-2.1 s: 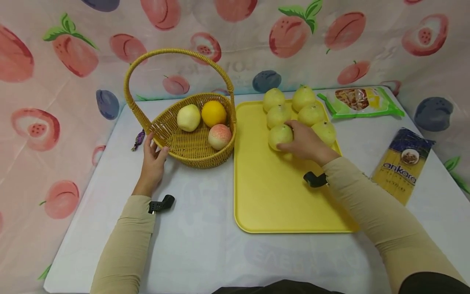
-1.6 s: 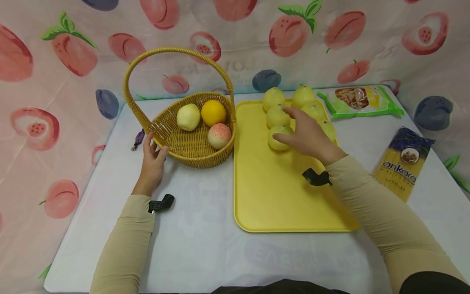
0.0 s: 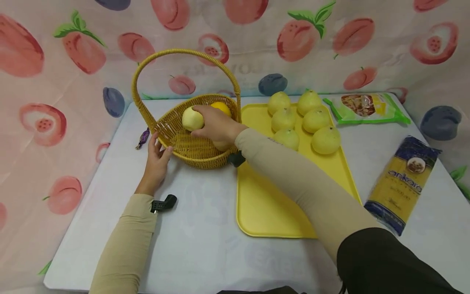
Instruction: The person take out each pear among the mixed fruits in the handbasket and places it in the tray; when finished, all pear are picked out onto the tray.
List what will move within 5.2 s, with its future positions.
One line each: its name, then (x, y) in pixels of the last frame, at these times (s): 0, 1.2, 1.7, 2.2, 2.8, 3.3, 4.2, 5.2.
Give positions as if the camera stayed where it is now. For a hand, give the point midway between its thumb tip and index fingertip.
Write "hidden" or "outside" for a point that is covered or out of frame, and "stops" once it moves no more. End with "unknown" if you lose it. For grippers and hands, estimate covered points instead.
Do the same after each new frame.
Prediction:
pale yellow pear: (193, 118) (192, 118) (191, 120) (187, 122) (186, 129) (188, 141) (192, 146) (193, 139)
right hand: (193, 120) (186, 117) (187, 119) (185, 119) (184, 128) (186, 140) (190, 147) (191, 137)

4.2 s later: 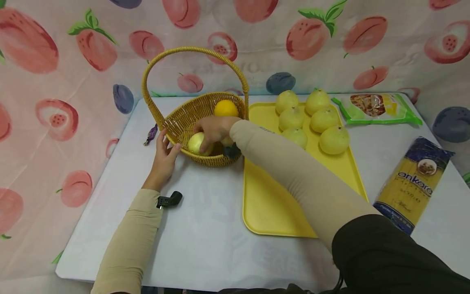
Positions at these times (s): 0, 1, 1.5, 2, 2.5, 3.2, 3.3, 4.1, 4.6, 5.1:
pale yellow pear: (199, 144) (201, 137) (216, 134) (244, 138) (277, 143) (313, 155) (316, 156) (321, 168) (323, 168) (322, 164)
right hand: (198, 144) (199, 135) (214, 133) (243, 137) (278, 143) (314, 152) (317, 153) (322, 163) (327, 164) (330, 159)

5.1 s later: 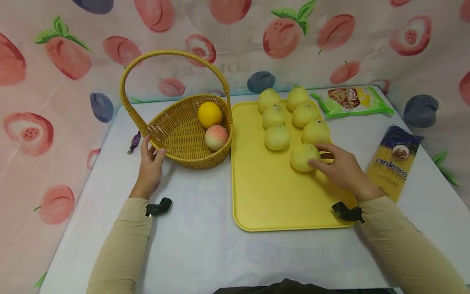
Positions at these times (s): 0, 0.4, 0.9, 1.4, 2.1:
pale yellow pear: (305, 158) (303, 151) stops
left hand: (158, 141) (158, 140) (158, 140) (157, 140) (123, 128)
right hand: (312, 152) (311, 146) (309, 144) (322, 140) (372, 112)

